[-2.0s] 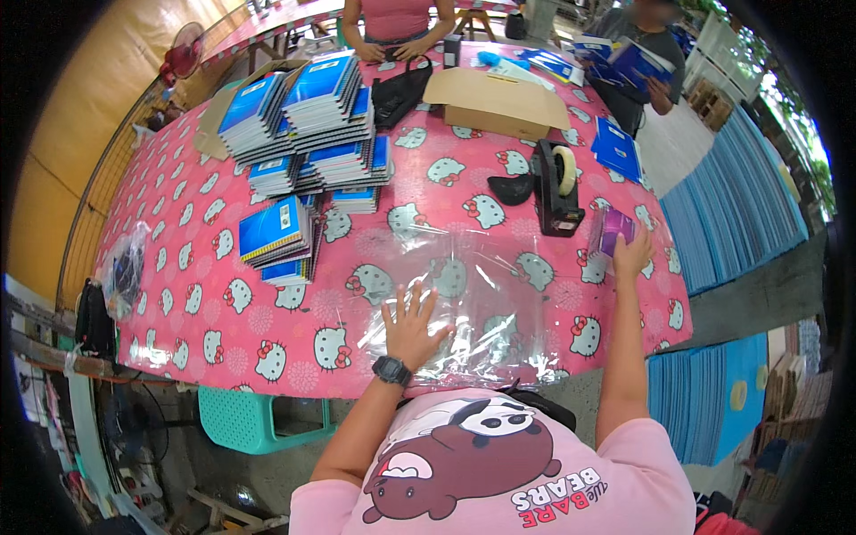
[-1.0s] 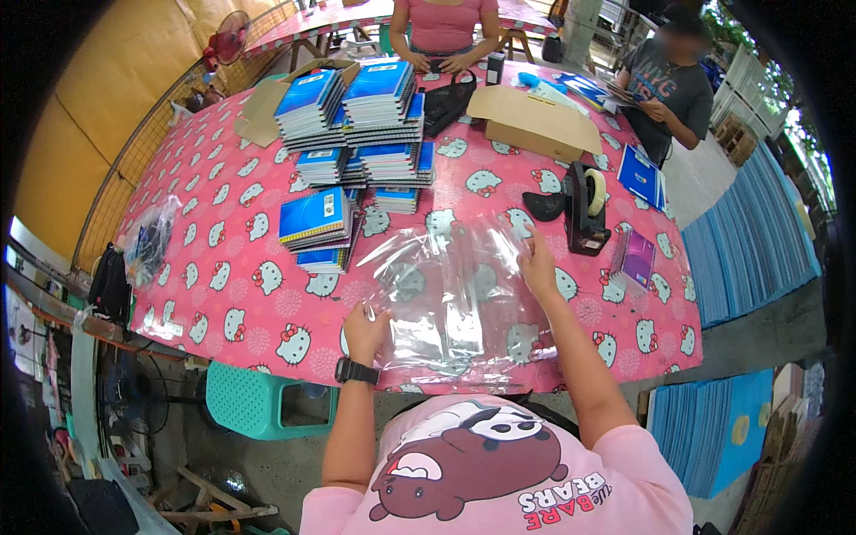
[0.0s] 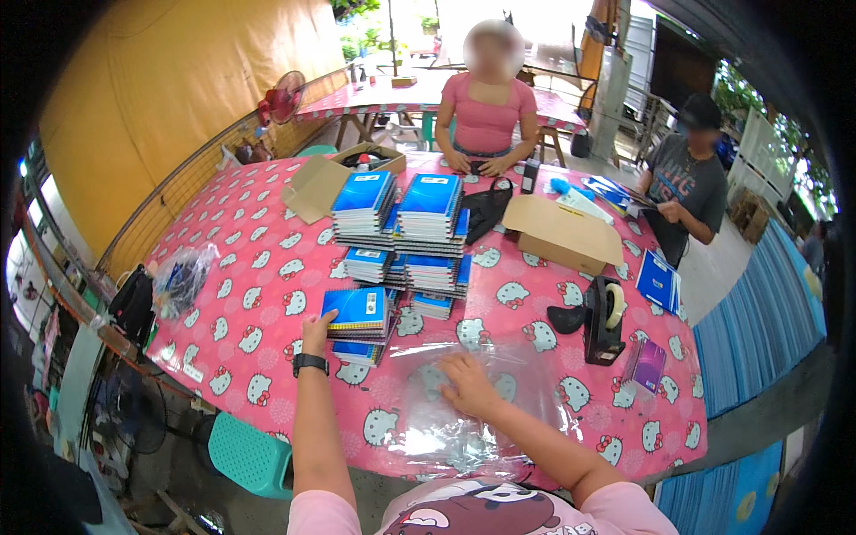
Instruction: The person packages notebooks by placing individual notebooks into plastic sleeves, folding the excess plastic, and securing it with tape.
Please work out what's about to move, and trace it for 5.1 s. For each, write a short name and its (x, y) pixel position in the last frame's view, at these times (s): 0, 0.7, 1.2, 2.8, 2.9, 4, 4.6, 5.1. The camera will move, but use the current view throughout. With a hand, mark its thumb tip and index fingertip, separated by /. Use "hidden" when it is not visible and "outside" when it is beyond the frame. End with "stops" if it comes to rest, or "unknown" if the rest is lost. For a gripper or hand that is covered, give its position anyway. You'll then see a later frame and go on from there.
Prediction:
bundle of small blue spiral notebooks: (357, 312) (480, 389) (482, 405) (469, 393) (469, 392) stops
left hand: (334, 311)/(331, 317) (470, 415)/(468, 347) (480, 435)/(452, 373) (464, 387)/(456, 389) (465, 387)/(456, 389) (456, 399)/(447, 394) (470, 399)/(438, 372) (466, 398)/(440, 371)
right hand: (442, 389)/(437, 365) (485, 420)/(488, 372) (487, 428)/(495, 385) (528, 380)/(528, 373) (529, 382)/(530, 377) (505, 401)/(509, 399) (506, 400)/(511, 395) (487, 377)/(490, 367)

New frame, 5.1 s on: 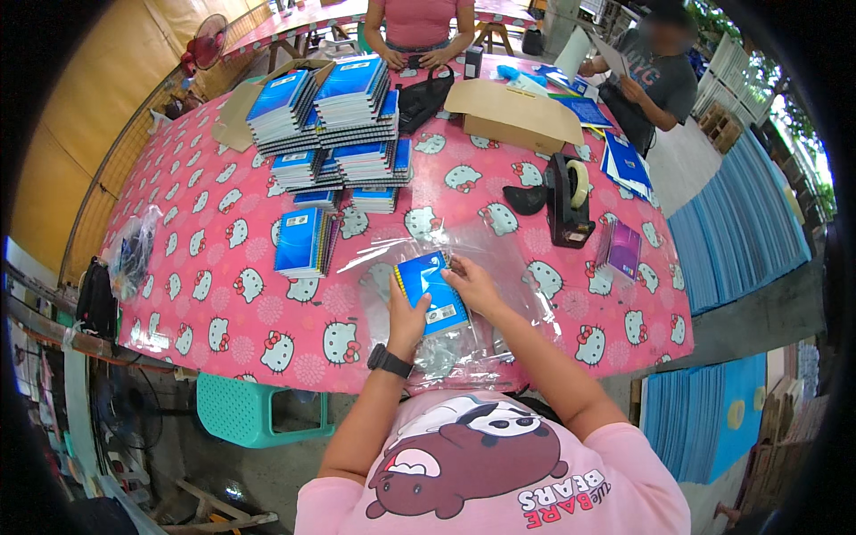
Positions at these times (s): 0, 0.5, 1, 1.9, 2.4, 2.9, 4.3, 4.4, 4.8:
left hand: (425, 296)/(393, 271) (436, 330)/(401, 285) (419, 318)/(389, 286) (406, 294)/(402, 282) (402, 289)/(406, 282) (411, 291)/(406, 280) (419, 300)/(397, 279) (426, 298)/(401, 277) (443, 365)/(442, 348)
right hand: (443, 269)/(446, 259) (446, 282)/(453, 262) (440, 291)/(458, 260) (447, 314)/(450, 267) (444, 305)/(451, 265) (450, 295)/(457, 265) (424, 291)/(420, 271) (424, 289)/(423, 270) (431, 285)/(432, 267)

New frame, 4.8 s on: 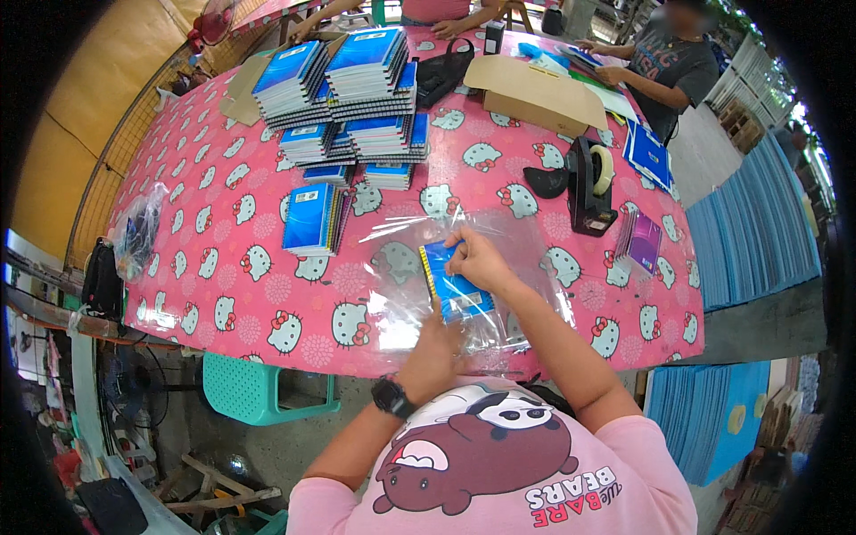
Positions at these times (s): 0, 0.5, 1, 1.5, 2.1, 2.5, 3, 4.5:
left hand: (455, 350)/(455, 333) (437, 295)/(421, 260) (446, 299)/(434, 259) (462, 297)/(453, 245) (461, 297)/(450, 245) (464, 298)/(453, 244) (464, 296)/(451, 241) (456, 300)/(459, 275)
right hand: (446, 267)/(448, 247) (467, 298)/(447, 248) (456, 316)/(456, 245) (455, 316)/(469, 232) (604, 193)/(619, 189) (580, 231)/(585, 227) (462, 275)/(488, 238) (497, 264)/(496, 231)

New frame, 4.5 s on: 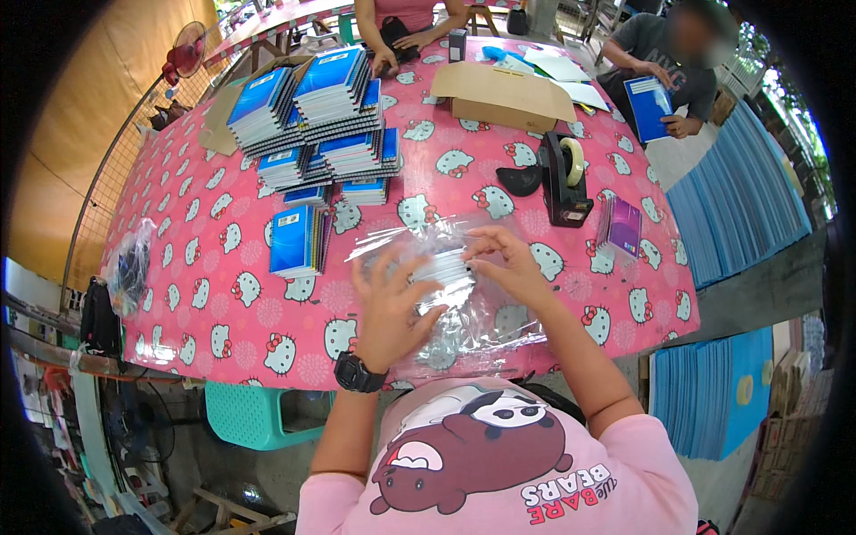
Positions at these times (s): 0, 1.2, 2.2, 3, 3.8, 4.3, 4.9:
left hand: (439, 306)/(438, 280) (418, 322)/(427, 274) (426, 337)/(444, 288) (429, 333)/(447, 284) (434, 324)/(439, 274) (441, 301)/(402, 243) (433, 292)/(431, 278)
right hand: (477, 267)/(472, 235) (455, 293)/(445, 245) (535, 194)/(539, 178) (530, 227)/(537, 221) (477, 288)/(475, 244) (447, 252)/(445, 224) (451, 303)/(454, 272)

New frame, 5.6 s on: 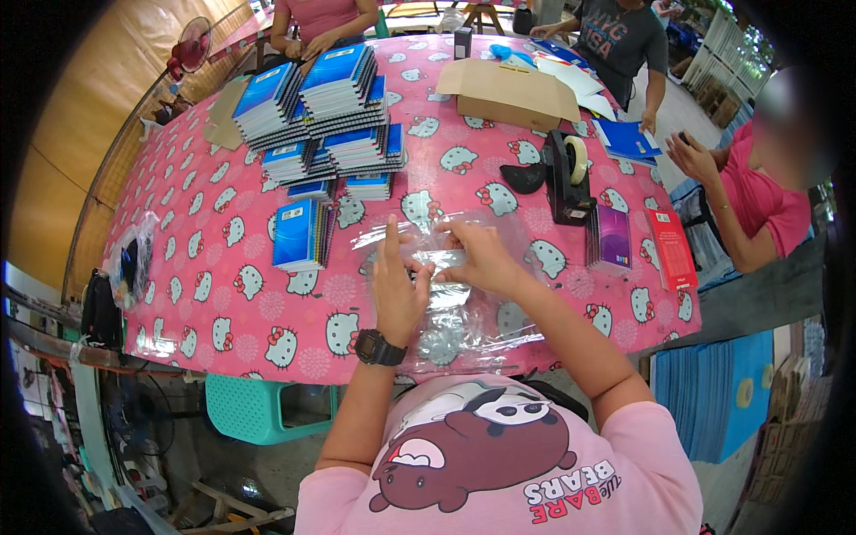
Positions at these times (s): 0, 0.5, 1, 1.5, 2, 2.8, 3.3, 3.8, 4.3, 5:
bundle of small blue spiral notebooks: (437, 276) (436, 284) (438, 285) (436, 287) (438, 284) (447, 280) (456, 243) (441, 279) (443, 278) (444, 272)
clear plastic wrapping sheet: (437, 273) (439, 281) (438, 285) (436, 287) (438, 284) (447, 280) (462, 244) (441, 279) (443, 275) (443, 271)
left hand: (429, 268)/(387, 216) (457, 317)/(443, 274) (462, 322)/(449, 272) (456, 323)/(446, 273) (457, 325)/(450, 274) (459, 323)/(433, 262) (451, 277)/(407, 218) (450, 308)/(425, 255) (396, 267)/(346, 195) (440, 296)/(437, 287)
right hand: (437, 264)/(441, 220) (443, 260)/(438, 240) (587, 190)/(599, 185) (579, 222)/(591, 220) (542, 225)/(543, 210) (449, 268)/(457, 266) (489, 316)/(482, 283) (458, 305)/(444, 248) (505, 241)/(499, 202) (475, 277)/(470, 238)

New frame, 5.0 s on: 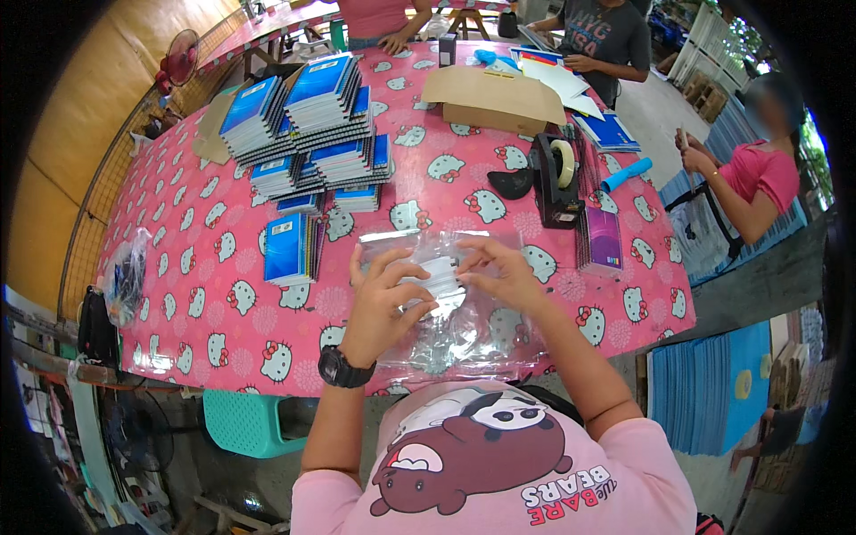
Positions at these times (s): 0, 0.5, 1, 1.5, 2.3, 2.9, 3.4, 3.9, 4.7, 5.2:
left hand: (430, 307)/(426, 298) (392, 329)/(406, 293) (417, 317)/(419, 286) (401, 335)/(418, 292) (418, 341)/(445, 296) (415, 341)/(440, 295) (416, 343)/(441, 296) (420, 344)/(443, 294) (400, 258)/(390, 229) (416, 311)/(418, 283)
right hand: (464, 285)/(458, 246) (448, 294)/(439, 252) (447, 298)/(436, 252) (447, 300)/(436, 249) (449, 292)/(444, 233) (567, 189)/(580, 183) (517, 220)/(525, 212) (424, 286)/(430, 246) (440, 258)/(434, 223) (439, 311)/(430, 276)

